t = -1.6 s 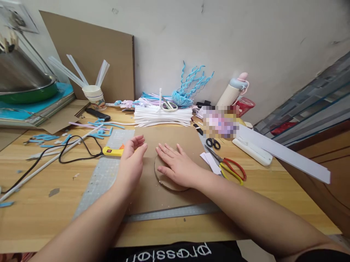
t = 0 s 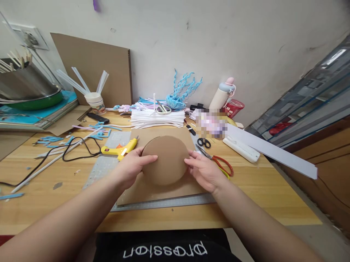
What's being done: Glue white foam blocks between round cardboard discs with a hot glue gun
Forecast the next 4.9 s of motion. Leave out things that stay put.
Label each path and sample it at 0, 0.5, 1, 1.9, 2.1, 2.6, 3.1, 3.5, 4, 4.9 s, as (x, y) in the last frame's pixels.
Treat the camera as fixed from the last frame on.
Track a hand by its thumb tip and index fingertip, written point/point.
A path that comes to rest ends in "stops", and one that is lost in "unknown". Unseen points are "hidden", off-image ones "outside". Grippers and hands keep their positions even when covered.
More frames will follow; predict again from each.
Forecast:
round cardboard discs with white foam between: (165, 160) (165, 166) (165, 167) (165, 166) (164, 166) (164, 165) (170, 159) (170, 162) (168, 164) (167, 162)
left hand: (160, 156)/(157, 152) (147, 183)/(165, 177) (132, 159)/(138, 157) (165, 184)/(158, 148) (168, 191)/(161, 146) (151, 156)/(146, 145) (148, 152)/(145, 144) (162, 165)/(163, 158) (160, 168)/(163, 158) (159, 156)/(156, 147)
right hand: (185, 159)/(183, 152) (188, 153)/(183, 149) (145, 171)/(144, 151) (186, 141)/(182, 141) (191, 140)/(184, 140) (189, 145)/(186, 144) (182, 153)/(185, 140) (180, 168)/(182, 144) (179, 169)/(176, 159) (175, 166)/(173, 153)

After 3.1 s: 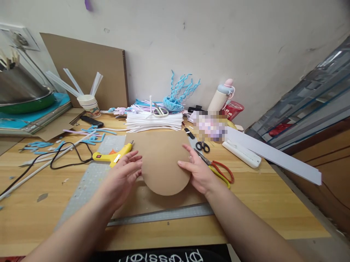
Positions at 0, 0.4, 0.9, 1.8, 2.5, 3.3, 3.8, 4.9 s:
round cardboard discs with white foam between: (166, 167) (166, 171) (164, 173) (162, 171) (165, 168) (162, 169) (162, 158) (159, 164)
left hand: (142, 160)/(139, 150) (157, 174)/(158, 166) (154, 178)/(157, 167) (154, 165)/(151, 153) (158, 174)/(155, 165) (153, 159)/(146, 151) (152, 157)/(152, 155) (152, 170)/(149, 165)
right hand: (179, 161)/(182, 145) (176, 178)/(178, 151) (175, 180)/(171, 168) (171, 175)/(169, 160) (169, 177)/(171, 166) (172, 166)/(168, 159) (174, 160)/(173, 152) (171, 171)/(174, 157)

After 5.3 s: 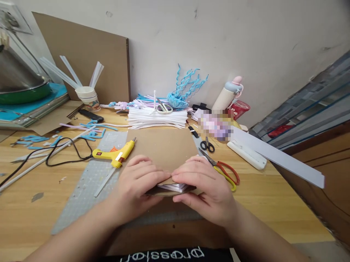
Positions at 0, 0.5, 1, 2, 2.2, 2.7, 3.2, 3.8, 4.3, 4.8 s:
round cardboard discs with white foam between: (171, 183) (170, 175) (172, 175) (166, 168) (163, 170) (160, 171) (162, 170) (158, 212) (155, 214) (154, 214)
scissors with red and yellow handles: (218, 167) (218, 167) (218, 167) (217, 168) (218, 171) (238, 182) (221, 190) (222, 193) (222, 193) (228, 193)
left hand: (168, 186)/(174, 177) (167, 179)/(163, 171) (168, 177)/(160, 174) (157, 172)/(155, 157) (157, 176)/(154, 165) (147, 176)/(153, 170) (153, 178)/(152, 165) (146, 183)/(160, 172) (142, 185)/(159, 172) (141, 185)/(160, 170)
right hand: (174, 199)/(173, 180) (188, 169)/(191, 160) (186, 173)/(188, 167) (224, 176)/(220, 169) (226, 180)/(225, 176) (227, 184)/(224, 177) (207, 194)/(224, 190) (217, 221)/(226, 189) (218, 218)/(228, 189) (225, 215)/(237, 191)

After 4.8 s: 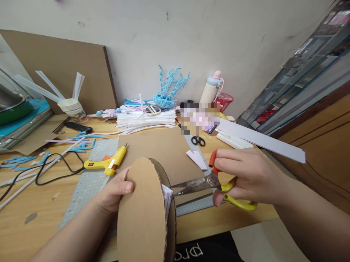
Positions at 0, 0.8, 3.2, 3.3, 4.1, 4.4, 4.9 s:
round cardboard discs with white foam between: (146, 214) (144, 214) (140, 220) (140, 220) (142, 218) (142, 217) (140, 213)
scissors with red and yellow handles: (215, 183) (210, 183) (215, 193) (215, 193) (214, 194) (211, 186) (223, 163)
left hand: (132, 189)/(150, 171) (129, 187)/(147, 174) (129, 193)/(150, 181) (129, 192)/(149, 181) unknown
right hand: (210, 203)/(220, 179) (206, 209)/(214, 181) (210, 219)/(220, 187) (210, 220)/(220, 187) (208, 212)/(221, 187) (205, 186)/(221, 181) (205, 163)/(228, 167)

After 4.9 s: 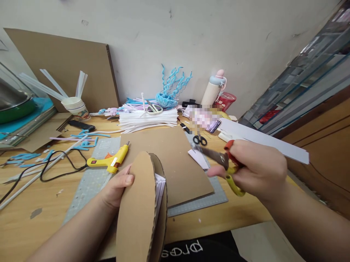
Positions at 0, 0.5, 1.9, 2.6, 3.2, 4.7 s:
round cardboard discs with white foam between: (142, 210) (152, 175) (155, 174) (168, 178) (169, 175) (169, 175)
scissors with red and yellow handles: (225, 162) hidden (213, 158) (217, 158) stops
black utility knife: (82, 126) (82, 126) (82, 126) (82, 126) (80, 125) (194, 153)
left hand: (129, 179)/(145, 173) (139, 180)/(134, 165) (150, 171)/(141, 157) (142, 165)/(136, 149) (96, 126)/(89, 122) (142, 180)/(146, 177)

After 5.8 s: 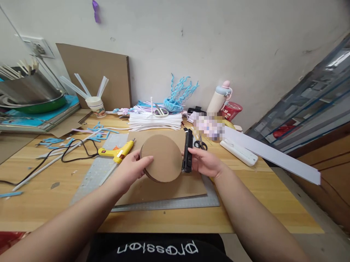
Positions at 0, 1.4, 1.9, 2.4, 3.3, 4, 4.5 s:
round cardboard discs with white foam between: (161, 159) (160, 164) (158, 163) (164, 153) (153, 159) (152, 166) (154, 172)
black utility knife: (188, 151) (186, 163) (185, 167) (187, 161) (184, 143) (184, 143) (192, 169)
left hand: (154, 156)/(151, 159) (153, 155)/(154, 146) (152, 158)/(152, 150) (143, 156)/(140, 148) (146, 158)/(148, 146) (147, 163)/(148, 153) (152, 173)/(152, 161)
right hand: (187, 150)/(183, 152) (183, 172)/(179, 166) (183, 176)/(178, 172) (179, 168)/(174, 162) (186, 150)/(183, 143) (190, 149)/(185, 150) (214, 178)/(199, 163)

